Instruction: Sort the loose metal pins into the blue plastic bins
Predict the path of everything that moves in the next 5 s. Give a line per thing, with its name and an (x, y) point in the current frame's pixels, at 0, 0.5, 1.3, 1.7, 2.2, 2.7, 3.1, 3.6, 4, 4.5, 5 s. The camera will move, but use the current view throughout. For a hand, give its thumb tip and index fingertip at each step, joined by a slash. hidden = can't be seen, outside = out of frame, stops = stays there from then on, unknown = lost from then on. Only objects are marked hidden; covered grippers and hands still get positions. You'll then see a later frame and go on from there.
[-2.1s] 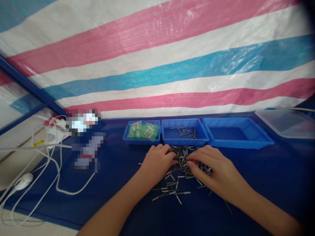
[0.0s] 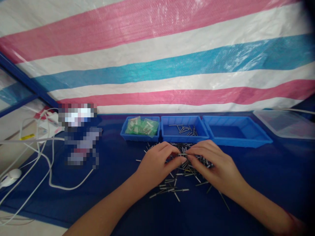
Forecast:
left hand: (185, 160)/(180, 156) (169, 158)/(166, 159) (173, 156)/(170, 155) (174, 159)/(171, 156) (175, 160)/(174, 153) (174, 155)/(170, 156) (173, 152)/(172, 153) (190, 160)/(188, 154) (191, 161)/(191, 160) (185, 155)/(182, 156) (172, 152)/(174, 153)
right hand: (192, 156)/(187, 155) (197, 142)/(195, 134) (193, 157)/(186, 154) (191, 158)/(185, 155) (191, 157)/(185, 156) (190, 158)/(184, 157) (189, 157)/(184, 154) (193, 153)/(189, 152) (192, 156)/(191, 154) (192, 155)/(187, 153) (200, 138)/(198, 129)

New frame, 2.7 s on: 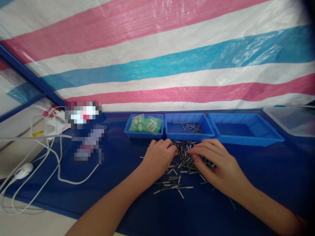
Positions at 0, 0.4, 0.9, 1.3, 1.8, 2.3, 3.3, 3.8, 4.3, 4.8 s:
left hand: (177, 153)/(173, 154) (177, 150)/(176, 151) (194, 158)/(192, 152) (195, 159)/(195, 158) (189, 153)/(186, 153) (175, 150)/(178, 150) (185, 161)/(182, 158) (187, 166)/(185, 163) (187, 167)/(186, 164) (183, 155)/(183, 156)
right hand: (194, 156)/(188, 155) (193, 155)/(187, 152) (197, 151)/(193, 149) (196, 154)/(195, 152) (196, 153)/(191, 150) (204, 136)/(203, 127) (194, 153)/(190, 151) (193, 155)/(189, 156) (192, 155)/(189, 158) (191, 157)/(187, 157)

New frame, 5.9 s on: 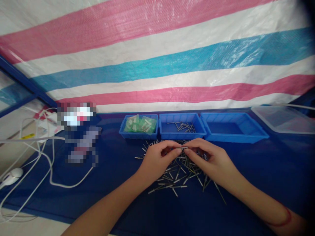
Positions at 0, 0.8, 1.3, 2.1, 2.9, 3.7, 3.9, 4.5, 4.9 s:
thin metal pin: (183, 148) (175, 125) hidden hidden hidden hidden hidden hidden hidden
thin metal pin: hidden hidden hidden hidden (186, 149) (185, 145) (181, 125) hidden hidden
left hand: (182, 151)/(182, 149) (165, 146)/(171, 145) (178, 153)/(176, 152) (183, 151)/(184, 149) (184, 147)/(183, 148) (179, 148)/(183, 141) (172, 143)/(178, 136) (188, 160)/(182, 157) (187, 161)/(188, 158)
right hand: (187, 151)/(183, 150) (176, 127)/(177, 126) (192, 146)/(187, 145) (186, 152)/(184, 156) (188, 152)/(183, 152) (191, 149)/(199, 157) (182, 130)/(185, 133) (197, 143)/(199, 151) (194, 147)/(194, 153)

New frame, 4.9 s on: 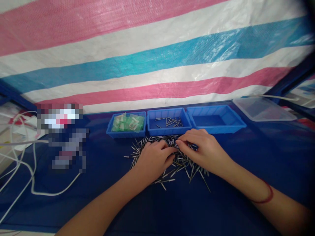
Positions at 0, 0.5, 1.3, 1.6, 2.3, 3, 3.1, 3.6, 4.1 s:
thin metal pin: hidden hidden (173, 144) (171, 146) (167, 123) hidden hidden hidden hidden
thin metal pin: hidden hidden hidden hidden hidden hidden hidden (168, 142) (173, 136)
left hand: (174, 156)/(175, 153) (171, 156)/(167, 158) (172, 148)/(175, 148) (175, 151)/(175, 150) (160, 140)/(158, 129) (163, 153)/(162, 154) (163, 153)/(162, 155) (168, 146)/(169, 146) (174, 142)/(175, 140)
right hand: (178, 143)/(180, 148) (174, 149)/(175, 153) (178, 145)/(175, 147) (175, 147)/(173, 147) (170, 127)/(168, 124) (172, 156)/(171, 158) (171, 155)/(170, 157) (170, 144)/(168, 145) (175, 135)/(175, 134)

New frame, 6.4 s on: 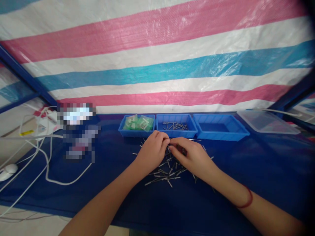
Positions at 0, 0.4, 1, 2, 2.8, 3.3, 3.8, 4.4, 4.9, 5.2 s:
thin metal pin: (169, 147) (173, 138) (175, 139) (178, 124) hidden hidden hidden hidden hidden hidden
metal pin with silver end: (171, 178) (171, 178) (171, 178) (171, 178) (165, 181) (161, 183) (162, 191) (162, 191) (174, 190) (181, 190)
left hand: (168, 139)/(168, 143) (175, 138)/(173, 141) (178, 140)/(178, 146) (171, 142)/(171, 146) (167, 161)/(163, 164) (167, 160)/(166, 164) (165, 168)/(166, 166) (165, 161)/(165, 163) (161, 158)/(163, 162) (159, 156)/(161, 159)
right hand: (171, 147)/(168, 147) (172, 144)/(173, 139) (176, 140)/(175, 140) (182, 125)/(181, 124) (182, 139)/(180, 140) (177, 144)/(176, 146) (175, 146)/(175, 149) (169, 173)/(172, 173) (158, 193)/(158, 194) (167, 170)/(168, 172)

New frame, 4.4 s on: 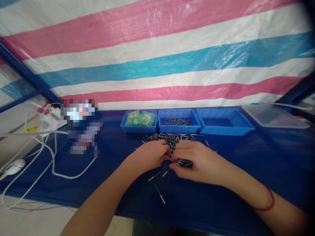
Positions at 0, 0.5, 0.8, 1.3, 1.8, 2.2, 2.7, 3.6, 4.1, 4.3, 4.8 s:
metal pin with silver end: (160, 194) (175, 190) (184, 187) (198, 183) (195, 182) stops
thin metal pin: hidden hidden hidden hidden hidden (176, 136) (174, 130) (178, 135) (179, 133) (179, 129) hidden
left hand: (168, 156)/(168, 158) (163, 153)/(165, 157) (161, 151)/(164, 154) (162, 150)/(165, 151) (165, 148)/(166, 150) (173, 137)/(177, 138) (172, 134)/(174, 128) (180, 140)/(179, 134) (178, 137)/(177, 137) (176, 134)/(176, 133) (172, 144)/(173, 143)
right hand: (172, 167)/(175, 167) (160, 186)/(161, 187) (169, 165)/(170, 166) (174, 154)/(176, 156) (174, 151)/(177, 153) (177, 138)/(176, 142) (179, 139)/(179, 142) (180, 135)/(181, 139) (182, 136)/(178, 136) (183, 130)/(179, 130) (187, 129)/(183, 125)

